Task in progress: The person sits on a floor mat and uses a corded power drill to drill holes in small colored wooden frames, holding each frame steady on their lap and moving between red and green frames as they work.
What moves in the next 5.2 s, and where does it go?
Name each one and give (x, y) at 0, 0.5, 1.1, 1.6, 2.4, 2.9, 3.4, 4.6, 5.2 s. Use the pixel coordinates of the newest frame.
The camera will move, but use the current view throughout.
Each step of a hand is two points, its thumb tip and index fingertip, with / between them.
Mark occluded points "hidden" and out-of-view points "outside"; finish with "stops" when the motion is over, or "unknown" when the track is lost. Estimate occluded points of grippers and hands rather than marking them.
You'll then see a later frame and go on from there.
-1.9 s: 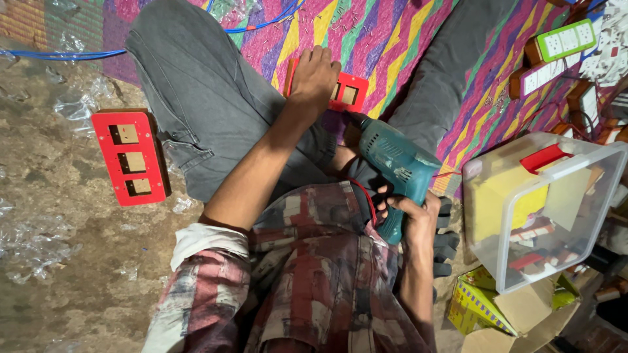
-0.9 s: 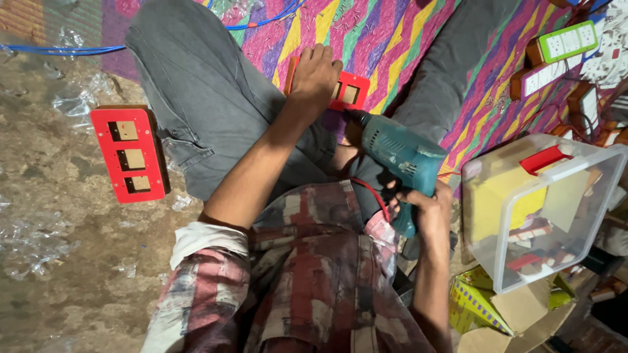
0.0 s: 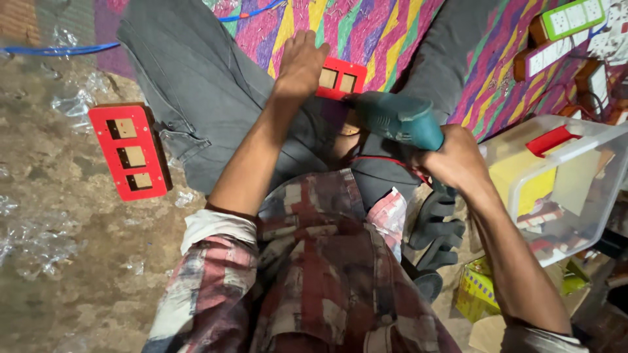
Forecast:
teal corded power drill: (402, 123) (413, 126) (413, 148) (387, 143) (385, 136) (379, 123) (373, 112) (375, 123) (380, 133)
red three-window wooden frame: (326, 75) (325, 74) (324, 75) (323, 75) (323, 70) (319, 65) (319, 61) (297, 72) (317, 81)
left hand: (314, 68)/(324, 50) (312, 65)/(323, 49) (321, 82)/(334, 58) (334, 87)/(333, 88) (339, 91)/(340, 83) (345, 87)/(341, 74) (343, 85)/(338, 75) (289, 92)/(283, 82) (321, 102)/(319, 76)
right hand: (415, 157)/(420, 160) (426, 160)/(414, 153) (416, 184)/(407, 171) (388, 176)/(380, 169) (379, 162)/(375, 163) unknown

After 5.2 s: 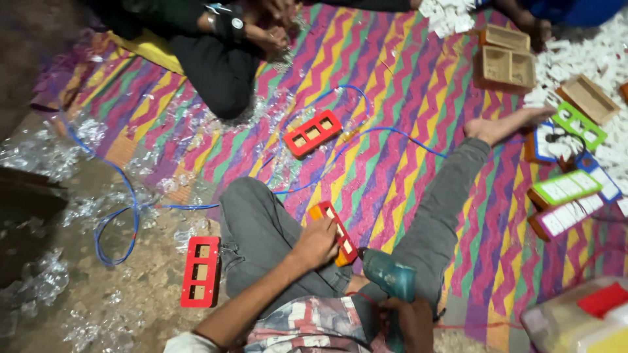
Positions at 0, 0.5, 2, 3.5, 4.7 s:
left hand: (337, 249)/(335, 230) (320, 257)/(341, 228) (344, 228)/(345, 222) (334, 235)/(344, 224) (349, 246)/(351, 243)
right hand: (387, 302)/(386, 305) (381, 306)/(380, 309) (375, 316)/(373, 308) (402, 304)/(395, 295) (387, 320)/(386, 320)

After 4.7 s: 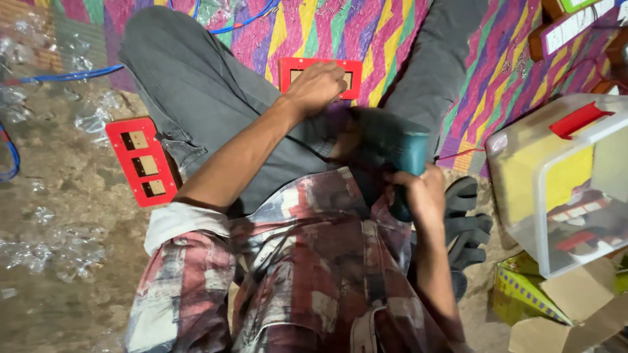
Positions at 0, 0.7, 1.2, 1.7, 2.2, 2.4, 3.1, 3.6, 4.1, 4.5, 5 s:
teal corded power drill: (394, 144) (409, 137) (410, 125) (416, 116) (411, 105) (405, 100) (405, 86) (401, 80) (411, 78) stops
red three-window wooden frame: (320, 78) (321, 89) (320, 89) (319, 91) (322, 92) (321, 91) (329, 70) (326, 60) stops
left hand: (335, 94)/(337, 89) (314, 94)/(328, 74) (316, 97)/(327, 78) (312, 95)/(325, 79) (310, 101)/(326, 74) (307, 103)/(324, 73) (325, 67)/(329, 59) (349, 82)/(351, 76) (357, 54)/(352, 46) (328, 56)/(297, 21) (323, 62)/(302, 36)
right hand: (395, 177)/(392, 176) (410, 176)/(406, 168) (410, 163)/(403, 152) (427, 152)/(420, 150) (429, 140)/(431, 139) (426, 138)/(433, 135) (415, 117)/(427, 111) (413, 103)/(423, 109) (419, 100)/(416, 110) (417, 103)/(413, 109) (416, 107)/(413, 113)

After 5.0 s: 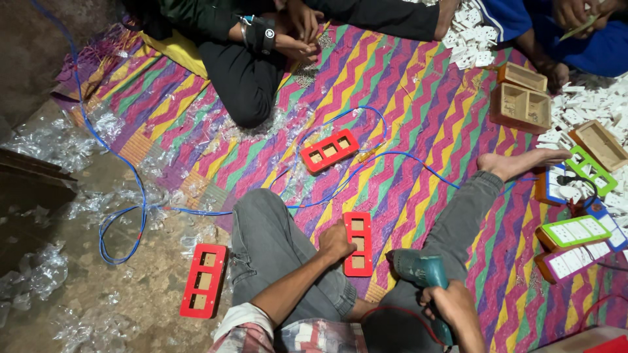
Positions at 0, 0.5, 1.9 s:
left hand: (355, 245)/(343, 226) (355, 239)/(349, 226) (353, 244)/(354, 242)

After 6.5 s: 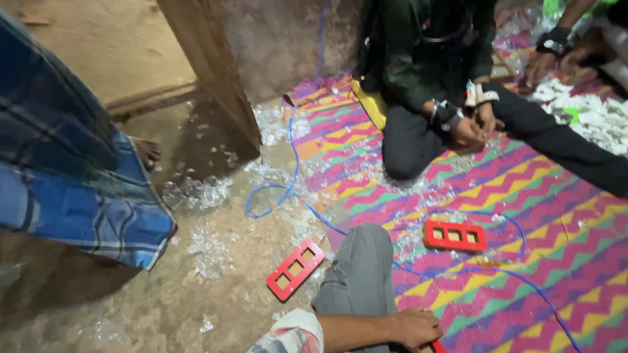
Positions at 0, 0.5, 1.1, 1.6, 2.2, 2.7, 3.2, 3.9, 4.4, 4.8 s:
red three-window wooden frame: (430, 343) (428, 348) outside outside outside outside outside outside outside outside
left hand: (423, 349)/(435, 337) outside outside outside outside outside outside outside outside outside

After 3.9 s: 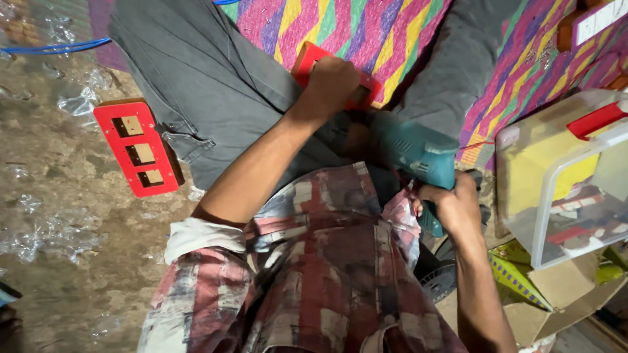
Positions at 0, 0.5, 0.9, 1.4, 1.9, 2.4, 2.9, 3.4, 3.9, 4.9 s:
teal corded power drill: (416, 154) (408, 154) (401, 150) (421, 143) (440, 140) (444, 127) (440, 119) (434, 123) (438, 122) (441, 109)
red three-window wooden frame: (337, 77) (338, 71) (336, 64) (333, 68) (331, 74) stops
left hand: (351, 80)/(347, 79) (346, 82)/(342, 82) (346, 77)/(344, 76) (346, 79)/(346, 78) (347, 81)/(343, 84) (333, 89)/(336, 89) (339, 82)/(339, 84) (352, 88)/(344, 85) (342, 82)/(340, 84) (346, 85)/(342, 90)
right hand: (424, 195)/(416, 190) (415, 197)/(417, 190) (407, 186)/(415, 178) (428, 185)/(424, 178) (446, 183)/(436, 171) (448, 169)/(437, 154) (445, 165)/(435, 151) (441, 168)/(433, 157) (445, 170)/(435, 161) (457, 150)/(444, 145)

